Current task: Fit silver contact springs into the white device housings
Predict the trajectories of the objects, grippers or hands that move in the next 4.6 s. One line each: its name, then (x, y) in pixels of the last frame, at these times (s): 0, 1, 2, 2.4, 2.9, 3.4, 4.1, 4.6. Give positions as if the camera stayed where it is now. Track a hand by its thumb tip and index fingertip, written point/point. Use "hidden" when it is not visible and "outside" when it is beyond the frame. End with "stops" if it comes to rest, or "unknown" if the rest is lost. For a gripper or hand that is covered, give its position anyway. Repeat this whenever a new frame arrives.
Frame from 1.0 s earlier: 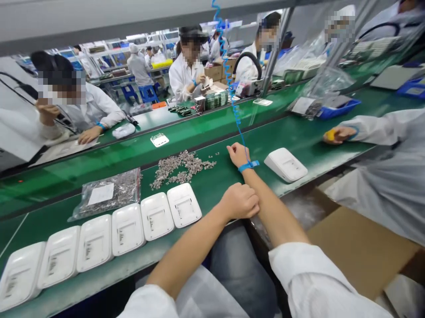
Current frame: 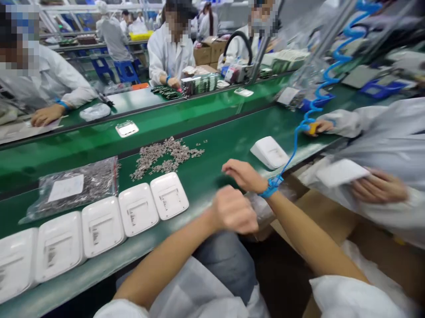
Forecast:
white device housing: (270, 152) (240, 169) (238, 174) stops
left hand: (261, 214)/(247, 215) (235, 172)/(232, 172) (222, 166)/(223, 169) (221, 165)/(222, 168) (221, 166)/(222, 169) (222, 167)/(223, 168) (225, 168)/(223, 168) (226, 168)/(228, 173)
right hand: (228, 170)/(224, 174) (241, 158)/(240, 163) (232, 163)/(231, 167) (231, 165)/(230, 167) (230, 165)/(231, 164) (236, 171)/(232, 171) (234, 171)/(234, 172) (233, 173)/(233, 178)

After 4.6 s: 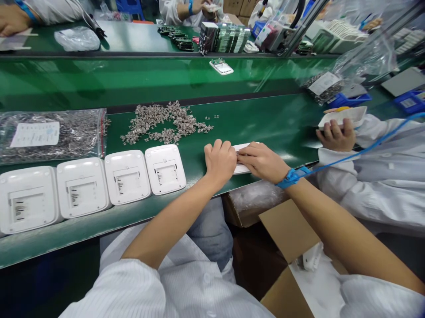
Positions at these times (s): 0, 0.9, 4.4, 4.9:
white device housing: (240, 159) (237, 161) (194, 161) (194, 161)
left hand: (232, 152)/(232, 158) (226, 161)/(222, 159) unknown
right hand: (240, 159)/(236, 165) (234, 157)/(242, 148) (207, 121)/(202, 111) (189, 106)/(191, 110)

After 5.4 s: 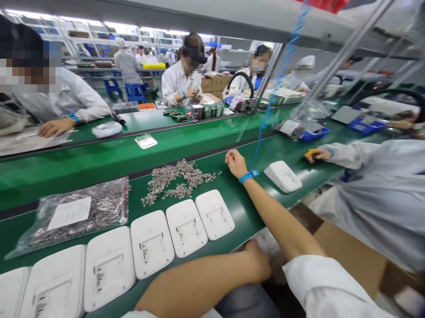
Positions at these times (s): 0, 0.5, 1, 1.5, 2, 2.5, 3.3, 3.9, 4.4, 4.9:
white device housing: (283, 176) (281, 175) (253, 195) (263, 208) (260, 208) (258, 208) (257, 207) (262, 206) (260, 206) (257, 206)
left hand: (271, 276)/(271, 269) (274, 269)/(272, 266) (277, 234)/(270, 207) (279, 235)/(275, 220) (279, 236)/(274, 220) (277, 235)/(274, 219) (280, 233)/(274, 218) (285, 238)/(274, 216) (282, 236)/(274, 218) (292, 247)/(278, 224)
right hand: (228, 155)/(227, 157) (288, 179)/(283, 170) (272, 185)/(266, 180) (268, 190)/(261, 191) (263, 202)/(262, 200) (260, 197)/(259, 202) (269, 206)/(260, 205) (270, 206)/(260, 204) (265, 198)/(266, 202) (263, 198)/(265, 203)

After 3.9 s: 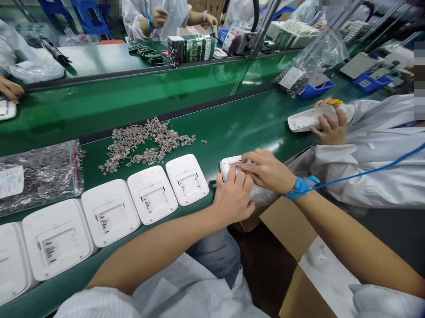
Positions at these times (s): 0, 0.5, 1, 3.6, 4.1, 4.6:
white device housing: (236, 170) (234, 170) (232, 170) (164, 190) stops
white device housing: hidden hidden hidden hidden (235, 140) (234, 152)
right hand: (245, 170)/(235, 167) (241, 161)/(242, 165) (239, 161)/(241, 166) unknown

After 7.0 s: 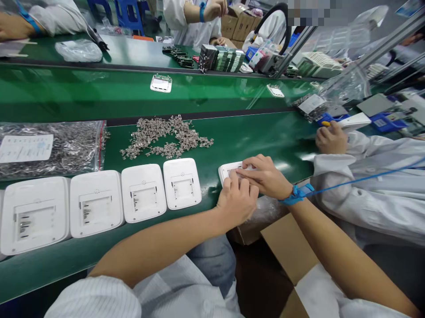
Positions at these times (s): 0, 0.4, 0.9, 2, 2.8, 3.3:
white device housing: (234, 176) (235, 176) (235, 177) (233, 177) (232, 179) (213, 179)
left hand: (254, 198)/(248, 189) (253, 198)/(249, 188) (253, 199)/(249, 193) (257, 197)/(249, 195) (262, 219)/(271, 215) (257, 259)/(260, 254)
right hand: (243, 175)/(236, 174) (243, 177)/(236, 173) (240, 168)/(243, 168) (239, 168)/(244, 172) (230, 175)/(251, 178) (213, 179)/(233, 180)

